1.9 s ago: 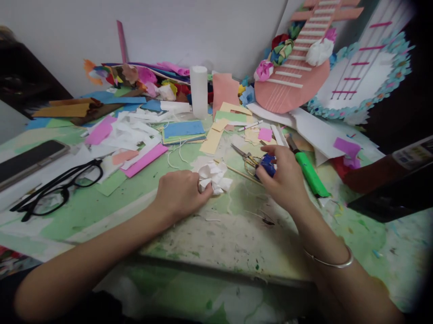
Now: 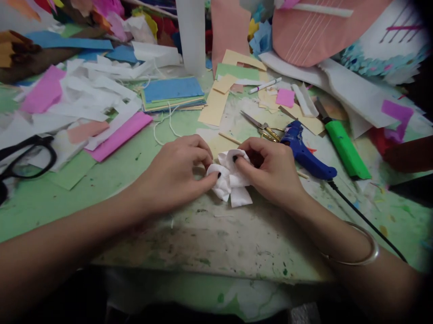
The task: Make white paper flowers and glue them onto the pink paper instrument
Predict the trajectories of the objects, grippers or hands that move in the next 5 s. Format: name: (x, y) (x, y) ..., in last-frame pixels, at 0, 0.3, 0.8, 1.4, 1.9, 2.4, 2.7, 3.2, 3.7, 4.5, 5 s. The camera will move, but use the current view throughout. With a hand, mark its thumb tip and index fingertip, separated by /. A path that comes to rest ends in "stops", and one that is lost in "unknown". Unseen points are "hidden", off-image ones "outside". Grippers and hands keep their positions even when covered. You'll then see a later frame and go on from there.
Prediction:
white paper flower: (231, 177) (231, 175) (228, 178) (229, 173) (231, 166) (231, 166) (233, 166) (233, 166) (232, 167) (224, 176) (226, 163)
left hand: (214, 170)/(209, 175) (215, 160)/(211, 166) (218, 164)/(214, 169) (224, 178)/(230, 180) (219, 183)/(232, 185) (223, 180)/(226, 185) (223, 180)/(228, 185) (223, 185)/(229, 186) (224, 184)/(227, 184) (224, 184)/(245, 158) (233, 179)/(237, 138)
right hand: (241, 160)/(239, 164) (245, 161)/(244, 166) (243, 163)/(241, 167) (245, 163)/(243, 169) (244, 169)/(239, 171) (241, 171)/(232, 166) (243, 171)/(235, 167) (242, 170)/(237, 172) (238, 172)/(236, 172) (240, 169)/(238, 167) (247, 167)/(241, 156)

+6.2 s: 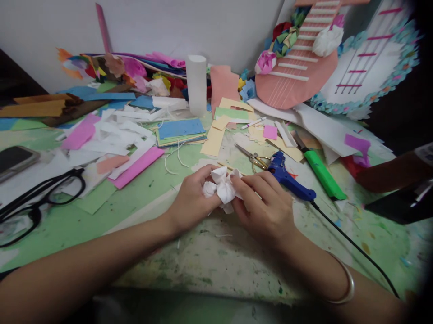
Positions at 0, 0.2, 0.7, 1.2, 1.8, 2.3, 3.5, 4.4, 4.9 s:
white paper flower: (221, 186) (219, 181) (224, 185) (225, 190) (230, 192) (232, 194) (227, 199) (230, 192) (227, 199)
left hand: (230, 195)/(229, 179) (227, 190)/(222, 173) (217, 195)/(221, 169) (219, 179)/(207, 173) (220, 183)/(225, 183) (226, 188)/(230, 185) (224, 204)/(219, 210) (227, 205)/(224, 200) (227, 201)/(215, 210)
right hand: (236, 189)/(231, 179) (234, 193)/(230, 178) (240, 189)/(230, 184) (243, 188)/(232, 184) (247, 186)/(233, 179) (247, 185)/(234, 179) (241, 188)/(229, 182) (243, 202)/(230, 182) (236, 201)/(228, 187)

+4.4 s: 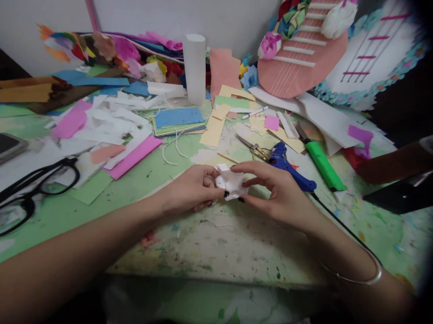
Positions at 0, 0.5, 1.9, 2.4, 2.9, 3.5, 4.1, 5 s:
white paper flower: (230, 183) (228, 190) (221, 187) (219, 188) (218, 189) (221, 193) (225, 203) (228, 203)
left hand: (227, 195)/(225, 191) (227, 191)/(215, 200) (219, 176)/(219, 179) (206, 170)/(213, 171) (214, 169)/(217, 170) (217, 177)/(221, 178) (219, 192)/(224, 193) (218, 200)/(226, 193)
right hand: (244, 192)/(231, 172) (236, 191)/(229, 177) (233, 190)/(234, 176) (231, 193)/(222, 183) (231, 194)/(222, 183) (235, 188)/(230, 190) (236, 195)/(234, 188) (252, 182)/(247, 179)

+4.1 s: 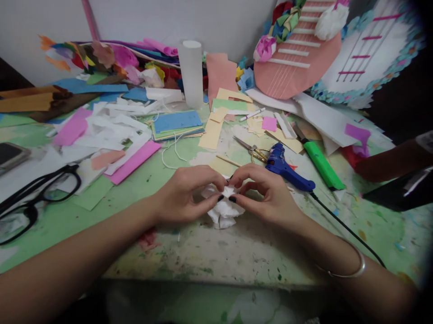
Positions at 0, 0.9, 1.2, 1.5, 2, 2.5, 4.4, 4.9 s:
white paper flower: (224, 205) (227, 206) (227, 207) (230, 207) (232, 204) (234, 203) (235, 207) (235, 207)
blue hot glue gun: (283, 167) (283, 167) (283, 167) (283, 167) (289, 165) (338, 144) hidden (364, 175)
left hand: (218, 195)/(223, 196) (217, 202)/(225, 195) (224, 205)/(230, 189) (229, 238)/(236, 191) (241, 224)/(238, 187) (235, 215)/(241, 189) (221, 190)/(228, 195) (238, 192)/(230, 186)
right hand: (235, 197)/(233, 190) (250, 184)/(245, 181) (287, 154)/(288, 154) (276, 177)/(294, 163) (284, 176)/(289, 174) (308, 156)/(314, 154) unknown

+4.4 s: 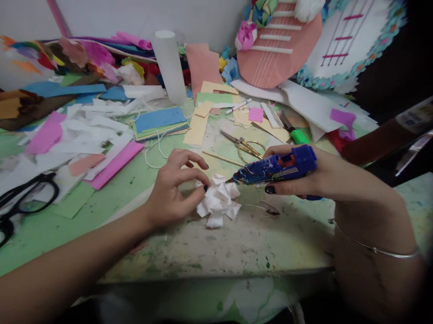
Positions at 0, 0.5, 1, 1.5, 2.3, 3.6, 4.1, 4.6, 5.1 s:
white paper flower: (219, 201) (219, 201) (219, 201) (219, 202) (221, 208) (220, 210) (220, 209) (218, 210) (217, 212)
blue hot glue gun: hidden (301, 154) (305, 149) (296, 149) (293, 151) (290, 152) (287, 151) (277, 150) (281, 155)
left hand: (204, 185)/(211, 190) (221, 186)/(213, 181) (218, 190)/(216, 179) (219, 190)/(220, 179) (211, 197)/(225, 198) (220, 203)/(223, 191) (225, 206)/(226, 193) (220, 228)/(224, 192) (213, 208)/(216, 192)

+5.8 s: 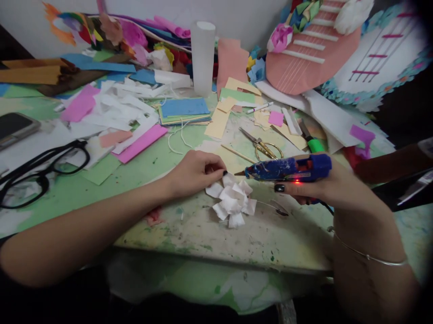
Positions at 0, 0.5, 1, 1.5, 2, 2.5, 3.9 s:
blue hot glue gun: (293, 171) (274, 175) (274, 174) (272, 178) (271, 178) (276, 178) (287, 174)
left hand: (224, 173)/(227, 177) (226, 173)/(229, 174) (237, 171)/(250, 159) (251, 209)/(276, 178) (249, 217)/(276, 177) (251, 214)/(280, 177) (231, 172)/(243, 173)
right hand: (275, 194)/(288, 191) (263, 192)/(277, 192) (263, 193)/(275, 192) (265, 195)/(279, 195) (264, 193)/(283, 196) (268, 193)/(289, 196) (278, 188)/(289, 193)

